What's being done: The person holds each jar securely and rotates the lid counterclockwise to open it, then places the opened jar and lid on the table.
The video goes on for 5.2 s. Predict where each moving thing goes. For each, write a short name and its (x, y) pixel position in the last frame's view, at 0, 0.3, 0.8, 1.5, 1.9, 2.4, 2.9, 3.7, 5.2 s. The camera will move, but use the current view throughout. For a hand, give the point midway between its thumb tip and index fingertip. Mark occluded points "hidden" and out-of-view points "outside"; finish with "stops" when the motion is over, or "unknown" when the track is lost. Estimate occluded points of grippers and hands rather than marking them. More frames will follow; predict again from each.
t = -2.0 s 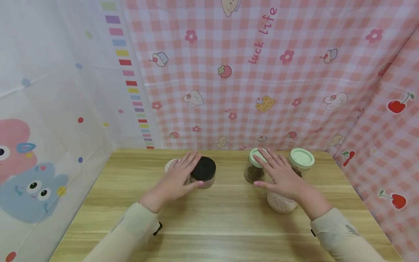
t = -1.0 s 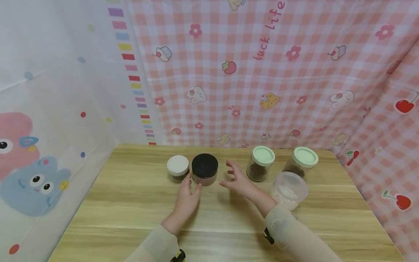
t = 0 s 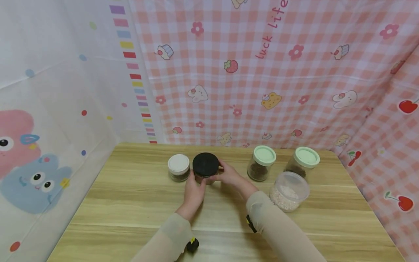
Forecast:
clear jar of brown pellets: (206, 174) (207, 174) (208, 176) (211, 181) (213, 186) (216, 194) (220, 202) (226, 213) (223, 212)
black jar lid: (206, 164) (207, 164) (208, 166) (211, 172) (213, 177) (216, 185) (220, 193) (227, 204) (223, 204)
left hand: (198, 172) (199, 172) (203, 174) (205, 180) (207, 185) (210, 193) (213, 200) (218, 210) (223, 205)
right hand: (211, 165) (211, 166) (213, 169) (217, 176) (219, 182) (222, 190) (226, 200) (231, 211) (221, 200)

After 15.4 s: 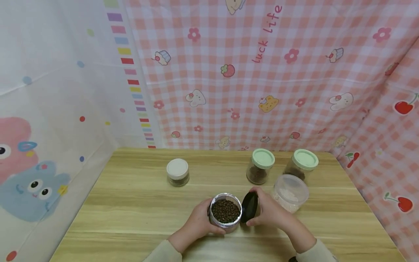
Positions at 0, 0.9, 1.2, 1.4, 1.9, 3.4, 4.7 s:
clear jar of brown pellets: (226, 214) (226, 214) (226, 214) (226, 214) (226, 214) (189, 208) (148, 203)
black jar lid: (249, 207) (252, 217) (251, 217) (251, 216) (250, 217) (214, 206) (175, 205)
right hand: (246, 203) (252, 214) (251, 214) (250, 214) (250, 213) (216, 205) (181, 204)

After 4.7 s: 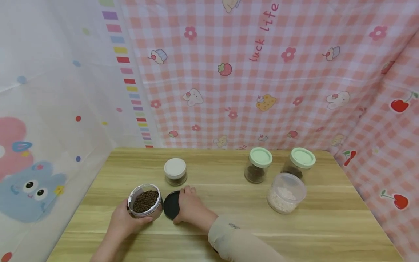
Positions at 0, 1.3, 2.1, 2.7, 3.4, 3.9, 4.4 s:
clear jar of brown pellets: (146, 203) (123, 191) stops
black jar lid: (173, 205) (151, 195) (150, 193) (152, 193) stops
left hand: (146, 205) (125, 195) (125, 193) (125, 193) (132, 175) (164, 171) (168, 169)
right hand: (178, 204) (158, 194) (156, 192) (154, 199) (191, 188) (197, 164) (187, 167)

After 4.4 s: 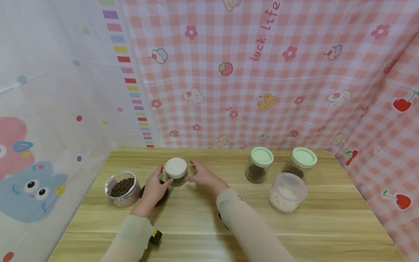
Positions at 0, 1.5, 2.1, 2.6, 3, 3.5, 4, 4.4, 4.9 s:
small clear jar with dark contents: (177, 177) (190, 187) (202, 197) (212, 206) (219, 213) (221, 216) (221, 216) (218, 216) (217, 216)
white jar lid: (175, 167) (189, 179) (201, 188) (212, 196) (219, 203) (221, 206) (222, 206) (218, 205) (218, 208)
left hand: (168, 169) (185, 180) (195, 189) (205, 197) (212, 204) (214, 207) (215, 206) (221, 209) (221, 210)
right hand: (188, 166) (194, 181) (204, 190) (214, 199) (221, 207) (223, 209) (223, 199) (216, 203) (215, 206)

